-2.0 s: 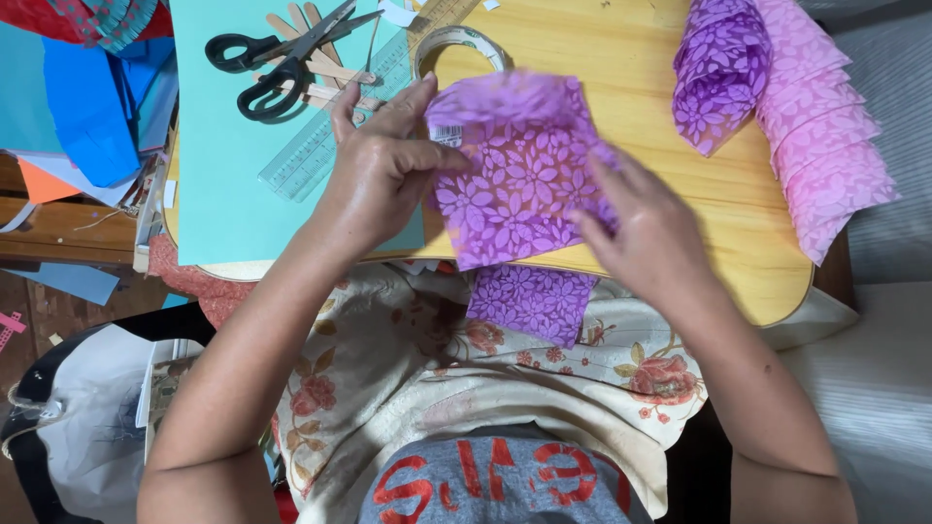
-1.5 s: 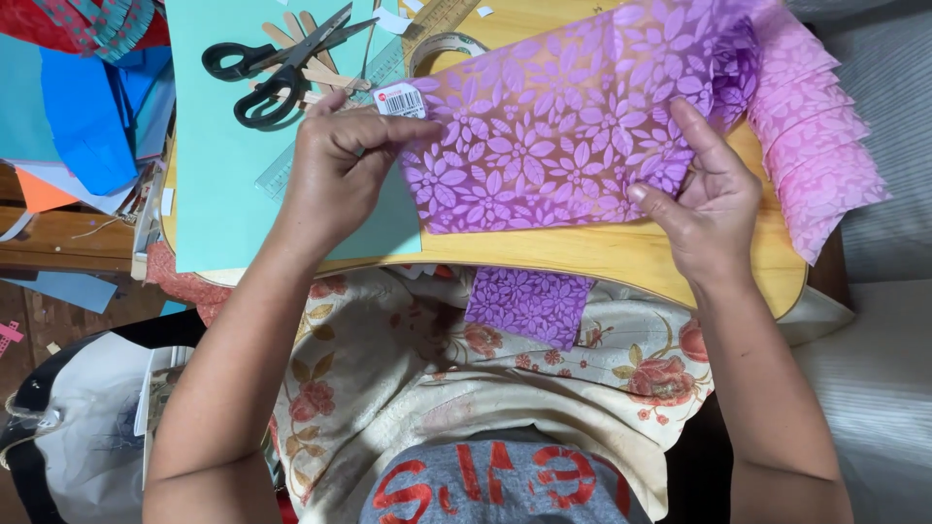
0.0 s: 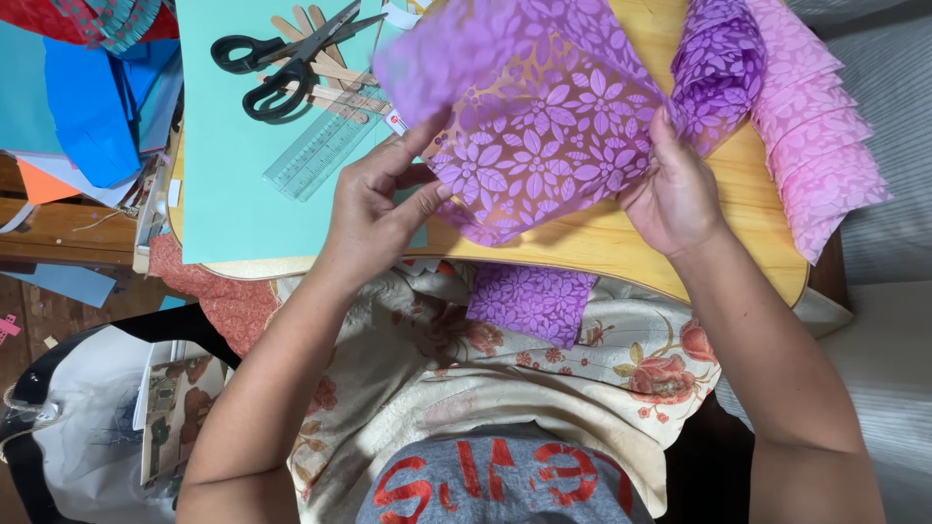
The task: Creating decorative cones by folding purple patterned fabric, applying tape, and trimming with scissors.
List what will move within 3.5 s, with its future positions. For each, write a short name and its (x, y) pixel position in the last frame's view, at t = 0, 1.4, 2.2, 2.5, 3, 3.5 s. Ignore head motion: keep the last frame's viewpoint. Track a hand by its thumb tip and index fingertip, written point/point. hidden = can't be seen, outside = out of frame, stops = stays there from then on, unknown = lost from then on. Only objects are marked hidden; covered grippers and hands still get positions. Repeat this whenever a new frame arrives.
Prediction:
purple floral fabric sheet: (532, 124) (500, 153) (504, 125) (504, 131) (516, 142) (522, 159)
white barcode sticker: (396, 122) (447, 94) outside outside outside hidden
left hand: (450, 192)/(441, 114) (440, 169)/(466, 52) (475, 17)/outside (478, 12)/outside (474, 31)/(482, 8) (492, 29)/(488, 33)
right hand: (662, 115)/(615, 96) (543, 139)/(529, 128) (519, 43)/(509, 24) (523, 47)/(514, 36) (524, 47)/(514, 36) (513, 56)/(504, 39)

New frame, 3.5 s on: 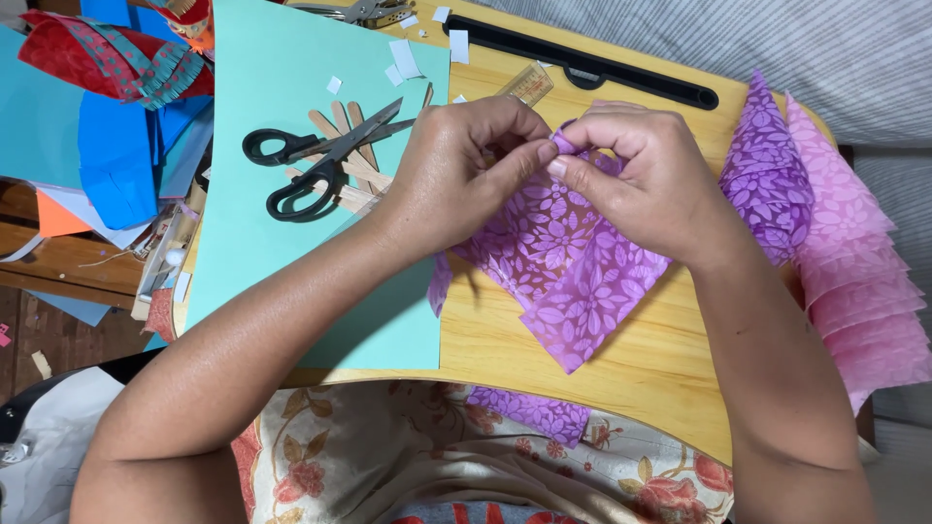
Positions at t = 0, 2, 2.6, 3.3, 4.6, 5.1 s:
purple floral fabric sheet: (561, 262) (569, 285) (560, 281) (559, 274) stops
left hand: (549, 152)/(545, 154) outside (465, 63)/(454, 56) unknown
right hand: (560, 170)/(554, 155) (559, 210)/(542, 201) (557, 205)/(540, 195) (555, 197)/(541, 190) (551, 193)/(548, 179) (545, 196)/(541, 182)

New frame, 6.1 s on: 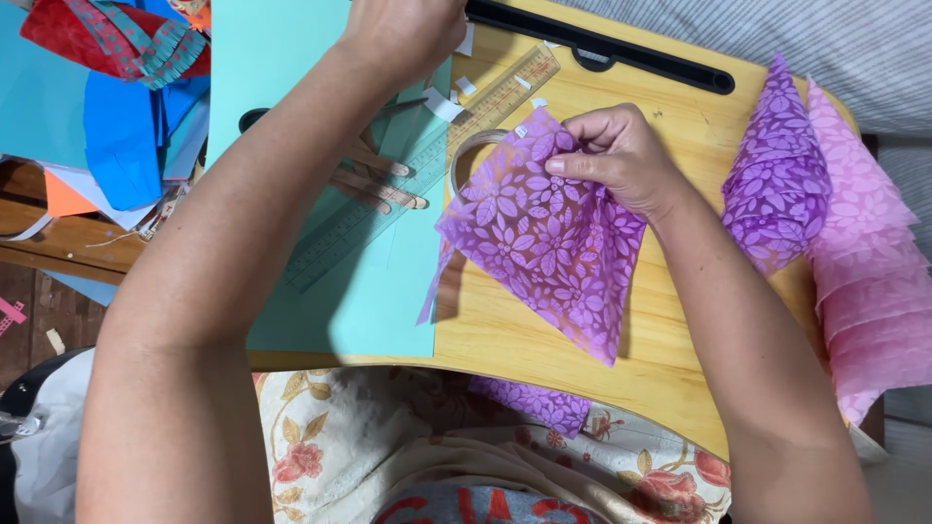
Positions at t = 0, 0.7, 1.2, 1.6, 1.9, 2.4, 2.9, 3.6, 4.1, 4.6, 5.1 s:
purple floral fabric sheet: (550, 236) (552, 230) (550, 235) (554, 237) (555, 241) (555, 242) (555, 242) (550, 235) (553, 237) (556, 235) (540, 200)
left hand: (449, 6)/(448, 6) (447, 37)/(453, 32) (505, 141)/(509, 117) (519, 146)/(525, 129) (522, 145)/(534, 119) (514, 134)/(521, 128) (521, 135)/(515, 125) (503, 113)/(502, 125) (449, 11)/(446, 13) (434, 38)/(451, 38) (512, 61)/(490, 63)
right hand: (556, 168)/(548, 151) (558, 164)/(546, 149) (561, 158)/(544, 141) (554, 155)/(543, 138) (551, 151)/(543, 140) (543, 160)/(535, 146) (545, 162)/(533, 140) (541, 161)/(537, 147) (545, 162)/(537, 142) (544, 161)/(539, 147) (563, 123)/(554, 105)

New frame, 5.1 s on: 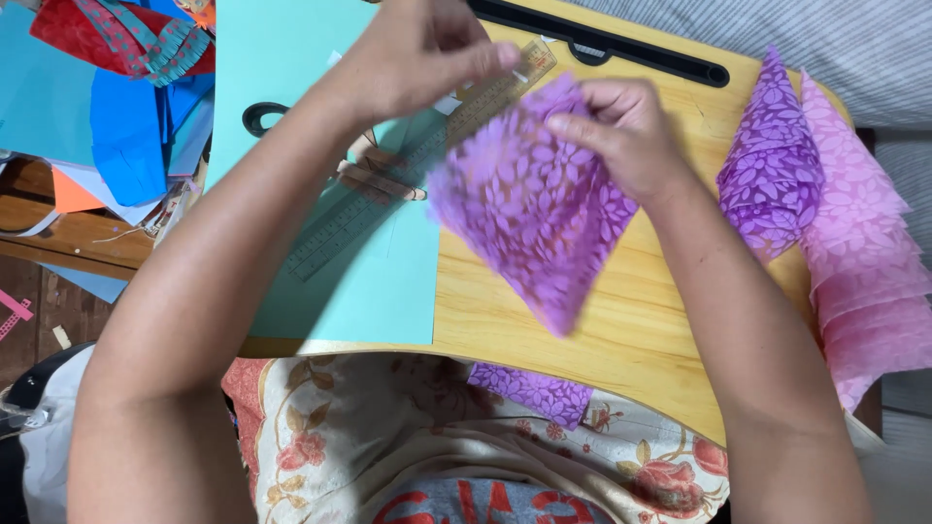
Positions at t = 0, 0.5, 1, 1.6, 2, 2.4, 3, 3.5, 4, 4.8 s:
purple floral fabric sheet: (536, 201) (548, 87) (611, 83) (599, 139) (532, 178) (552, 186) (601, 129) (574, 159) (571, 177) (540, 161)
black-handled scissors: (265, 118) (265, 118) (265, 118) (265, 118) (265, 118) (265, 118) (344, 131) (335, 125) (335, 131) (306, 85)
left hand: (509, 65)/(487, 68) (478, 62)/(483, 64) (483, 107)/(479, 101) (463, 88)/(469, 93) (480, 87)/(477, 89) (552, 98)/(538, 86) (323, 134)/(320, 105) (316, 149)/(302, 109) (314, 155)/(312, 98) (348, 75)/(323, 41)
right hand: (558, 126)/(549, 108) (664, 49)/outside (666, 120)/(683, 87) (728, 163)/(701, 109) (633, 182)/(656, 104) (585, 130)/(573, 47) (669, 103)/(679, 80) (636, 158)/(669, 95) (563, 146)/(526, 128) (638, 63)/(635, 49)

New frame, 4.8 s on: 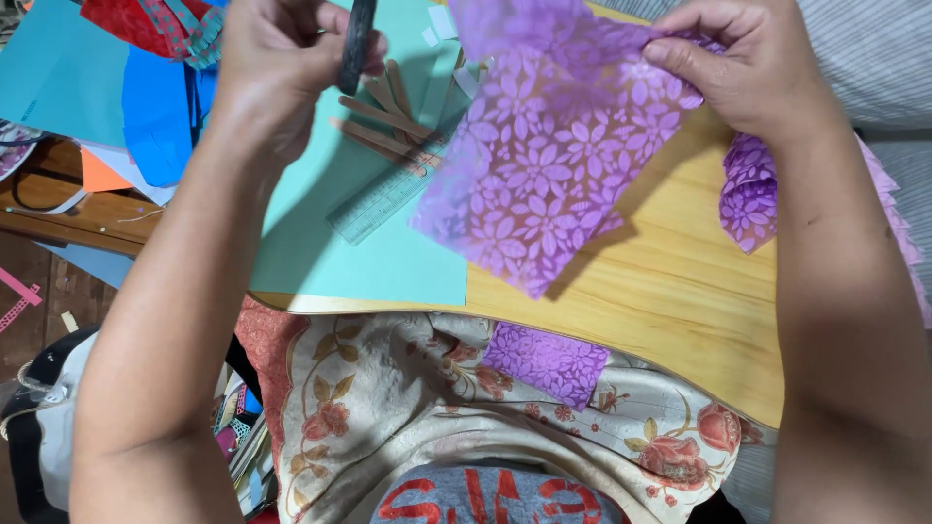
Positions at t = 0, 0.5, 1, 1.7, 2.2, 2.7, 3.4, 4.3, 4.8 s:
purple floral fabric sheet: (553, 146) (580, 165) (583, 134) (615, 170) (702, 161) (692, 164) (692, 162) (683, 165) (673, 170)
black-handled scissors: (357, 41) (510, 81) (516, 26) (434, 66) (455, 172) (516, 153) (517, 142) (510, 152) (527, 151)
left hand: (376, 50)/(354, 16) (519, 67)/(534, 13) (528, 37)/outside (433, 71)/(446, 20) (383, 228)/(436, 169) (455, 209)/(494, 150) (465, 191)/(504, 139) (447, 190)/(495, 148) (475, 201)/(507, 134)
right hand: (653, 51)/(651, 37) (655, 50)/(649, 43) (684, 99)/(737, 63) (664, 167)/(675, 92) (762, 164)/(793, 84) (754, 176)/(782, 102) (750, 172)/(769, 103) (733, 172)/(754, 101) (720, 175)/(739, 105)

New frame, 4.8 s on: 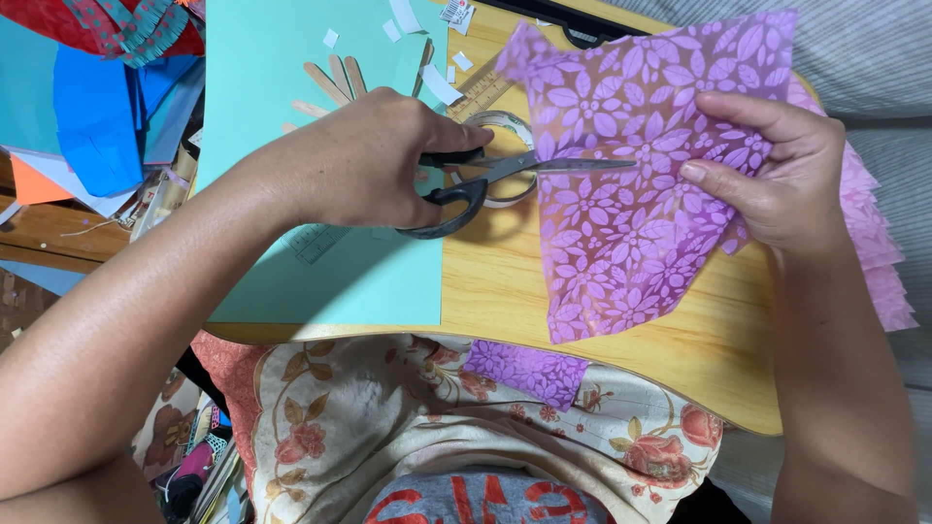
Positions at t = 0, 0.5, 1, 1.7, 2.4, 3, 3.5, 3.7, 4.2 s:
purple floral fabric sheet: (644, 172) (629, 173) (627, 172) (613, 172) (598, 170) (594, 175) (583, 178) (575, 178) (572, 177)
left hand: (443, 212)/(475, 138) (450, 204)/(479, 141) (432, 199)/(480, 150) (455, 209)/(487, 133) (458, 205)/(449, 185) (445, 199)/(456, 183) (451, 216)/(442, 172) (451, 212)/(458, 176) (458, 212)/(467, 172)
right hand: (690, 176)/(708, 106) (676, 180)/(691, 111) (674, 181)/(689, 112) (662, 180)/(679, 110) (639, 181)/(653, 115) (661, 165)/(678, 101) (649, 169)/(661, 100) (642, 178)/(654, 100) (637, 180)/(650, 101)

